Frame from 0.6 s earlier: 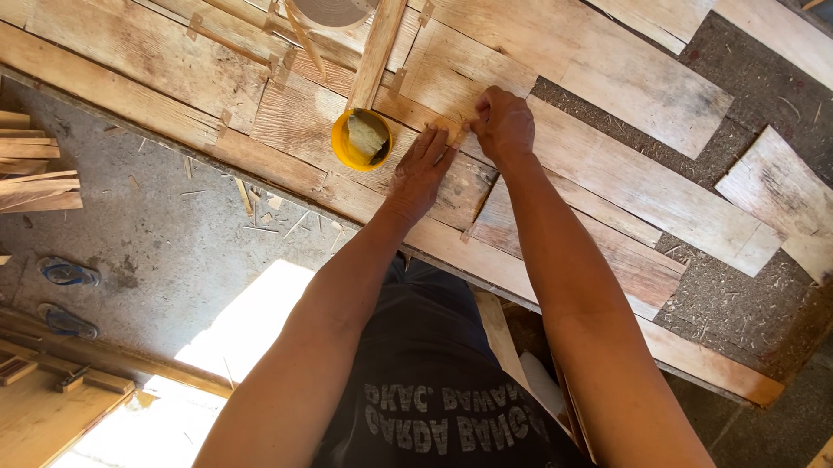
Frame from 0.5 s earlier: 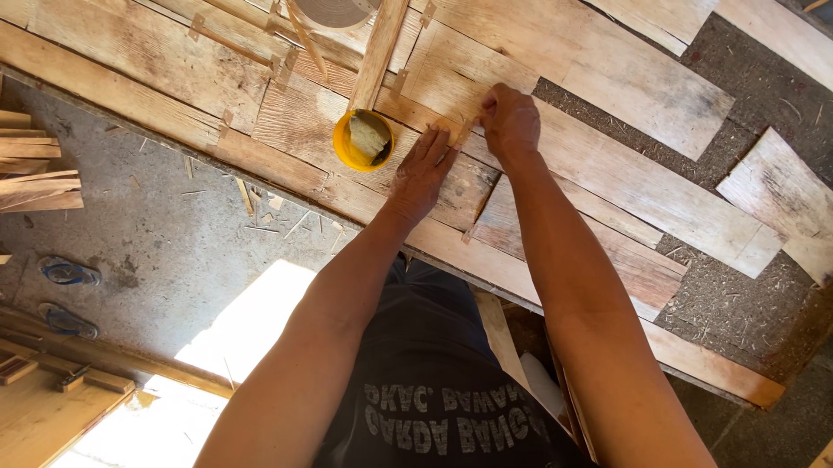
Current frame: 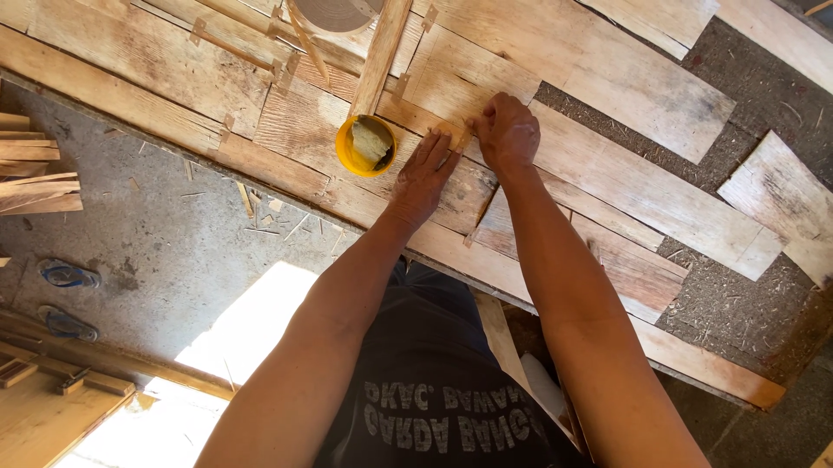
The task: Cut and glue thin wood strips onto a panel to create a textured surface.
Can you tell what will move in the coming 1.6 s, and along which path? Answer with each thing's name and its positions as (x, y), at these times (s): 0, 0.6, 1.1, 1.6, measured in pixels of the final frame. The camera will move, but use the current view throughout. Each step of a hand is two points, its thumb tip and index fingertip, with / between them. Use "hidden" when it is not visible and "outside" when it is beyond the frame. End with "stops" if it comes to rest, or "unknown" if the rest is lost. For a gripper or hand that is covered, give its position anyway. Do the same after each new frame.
left hand: (437, 173)/(459, 146) (434, 166)/(444, 131) stops
right hand: (470, 118)/(489, 113) (455, 152)/(485, 118) (446, 171)/(463, 131) (437, 179)/(457, 137)

